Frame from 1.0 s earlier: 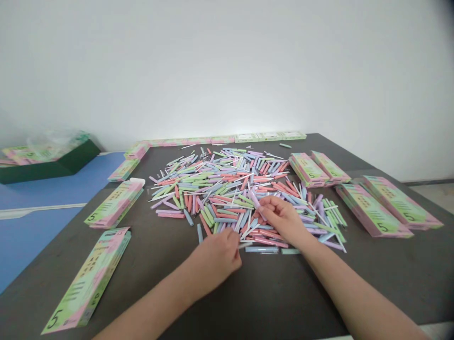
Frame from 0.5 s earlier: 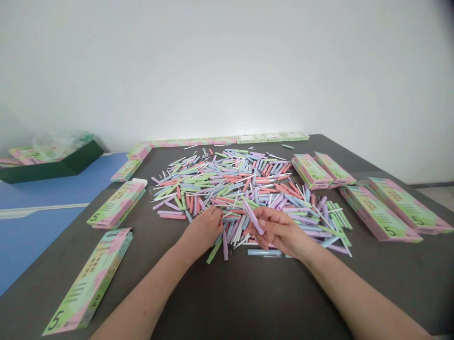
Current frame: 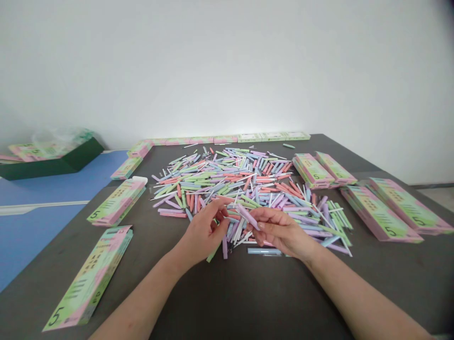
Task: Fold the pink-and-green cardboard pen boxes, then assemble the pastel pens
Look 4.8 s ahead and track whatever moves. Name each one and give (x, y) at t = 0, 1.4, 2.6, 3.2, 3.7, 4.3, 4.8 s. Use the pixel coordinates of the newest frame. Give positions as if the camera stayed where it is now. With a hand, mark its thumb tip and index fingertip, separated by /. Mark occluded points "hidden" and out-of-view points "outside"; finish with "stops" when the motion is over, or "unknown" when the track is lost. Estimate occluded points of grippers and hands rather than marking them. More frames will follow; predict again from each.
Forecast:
purple pen barrel: (248, 217) (220, 207) (209, 218) (218, 233) (217, 230) stops
white ink refill: hidden hidden hidden (268, 200) (253, 212) (222, 195) (222, 198)
left hand: (228, 221)/(233, 206) (212, 211)/(213, 205) (203, 203)/(205, 209) (217, 213)/(221, 208) (249, 222)/(249, 231) (225, 208)/(225, 218) (226, 210)/(226, 221)
right hand: (259, 226)/(248, 216) (254, 218)/(251, 216) (245, 226)/(237, 222) (271, 195)/(268, 202) (254, 212)/(247, 214) (272, 215)/(263, 218) (293, 203)/(278, 201)

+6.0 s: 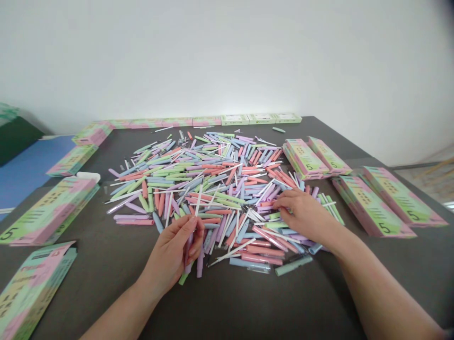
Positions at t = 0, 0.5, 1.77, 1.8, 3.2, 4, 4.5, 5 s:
purple pen barrel: (189, 246) (189, 248) hidden hidden (193, 266) (220, 269) (230, 257) (220, 228)
white ink refill: (199, 201) (203, 203) (213, 210) (215, 212) (195, 212) (185, 211) (199, 224) (188, 209)
small purple pen plunger: hidden hidden (268, 200) (271, 198) (234, 242) hidden hidden hidden
left hand: (201, 219)/(203, 232) (204, 220)/(206, 233) (210, 229)/(214, 239) (212, 231)/(216, 240) (202, 225)/(213, 230) (197, 228)/(205, 239) (206, 243)/(216, 252) (200, 231)/(206, 237)
right hand: (280, 207)/(271, 211) (263, 213)/(259, 212) (264, 198)/(262, 203) (268, 197)/(265, 202) (230, 241)/(225, 237) (217, 254)/(222, 251) (232, 240)/(225, 236) (250, 218)/(251, 214)

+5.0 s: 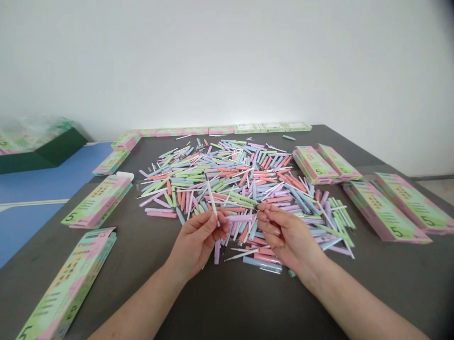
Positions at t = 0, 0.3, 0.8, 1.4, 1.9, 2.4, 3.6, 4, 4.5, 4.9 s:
purple pen barrel: (238, 218) (246, 223) (217, 237) (212, 269) (219, 280) (204, 276) (209, 284) (217, 288) (213, 263) (208, 246)
white ink refill: (212, 201) (222, 207) (213, 199) (222, 205) (233, 214) (218, 205) (217, 207) (220, 213) (203, 202) (184, 198)
small purple pen plunger: hidden hidden hidden hidden (249, 241) (266, 212) (249, 235) (243, 232) (248, 236) (227, 264)
left hand: (221, 219)/(226, 225) (227, 222)/(232, 229) (219, 213)/(219, 223) (234, 225)/(233, 228) (242, 233)/(240, 235) (230, 228)/(231, 229) (233, 231)/(232, 233) (236, 233)/(235, 238) (221, 217)/(221, 222) (204, 208)/(205, 216)
right hand: (263, 213)/(264, 209) (266, 218)/(265, 208) (254, 224)/(254, 212) (248, 228)/(233, 217) (245, 229)/(234, 221) (260, 213)/(262, 213) (252, 245)/(251, 234) (250, 241)/(240, 224) (248, 245)/(240, 235) (234, 273)/(225, 261)

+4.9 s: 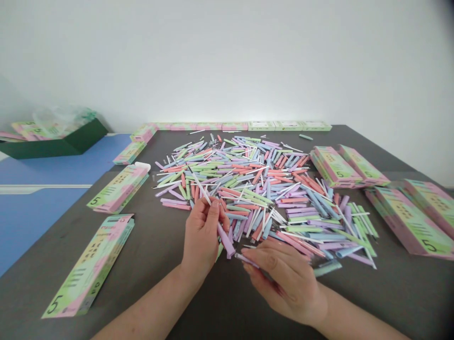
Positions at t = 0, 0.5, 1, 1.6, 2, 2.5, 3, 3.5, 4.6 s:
purple pen barrel: (224, 239) (241, 233) (240, 232) (232, 227) (234, 229) (238, 237) (239, 240) (241, 247) (235, 245)
white ink refill: (202, 190) (218, 191) (218, 192) (216, 191) (218, 192) (228, 195) (231, 197) (239, 200) (237, 198)
small purple pen plunger: (243, 258) (258, 241) hidden hidden hidden hidden hidden hidden hidden
left hand: (221, 201)/(222, 209) (230, 207)/(229, 220) (233, 208)/(231, 221) (233, 205)/(228, 212) (234, 206)/(230, 214) (240, 210)/(239, 216) (240, 211)/(243, 219) (244, 214)/(247, 225) (240, 212)/(244, 222)
right hand: (250, 268)/(243, 255) (256, 247)/(249, 232) (252, 247)/(245, 225) (301, 200)/(293, 198) (278, 223)/(275, 227) (278, 221)/(276, 225) (283, 208)/(281, 211) (281, 203)/(275, 200) (285, 212)/(278, 212)

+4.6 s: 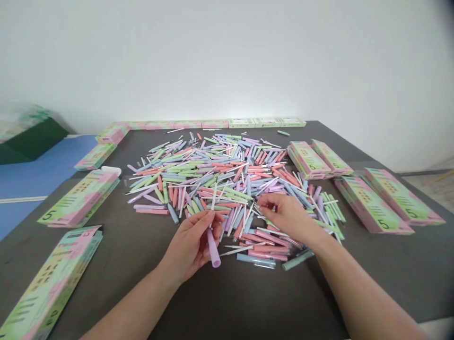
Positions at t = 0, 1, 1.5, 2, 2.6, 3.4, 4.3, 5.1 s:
purple pen barrel: (213, 247) (212, 245) (213, 243) (214, 244) (214, 244) (215, 246) (223, 242) (222, 243)
right hand: (264, 208)/(258, 208) (276, 232)/(272, 225) (262, 220)/(258, 219) (270, 198)/(266, 197) (271, 206)/(263, 205) (278, 198)/(263, 199) (275, 200)/(263, 200) (290, 193)/(277, 191)

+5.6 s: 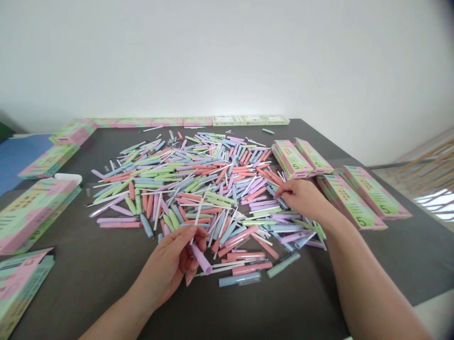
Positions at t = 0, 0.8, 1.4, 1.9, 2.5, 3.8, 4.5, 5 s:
blue pen barrel with clear clip: hidden hidden hidden hidden hidden (277, 298) (277, 298) (265, 285)
purple pen barrel with clear clip: hidden hidden hidden hidden hidden (277, 211) (281, 246) hidden
right hand: (287, 196)/(276, 200) (281, 200)/(277, 201) (295, 216)/(286, 220) (293, 216)/(288, 219) (287, 219)/(283, 221) (275, 208)/(270, 210) (279, 241)/(279, 238) (281, 291)/(277, 286)

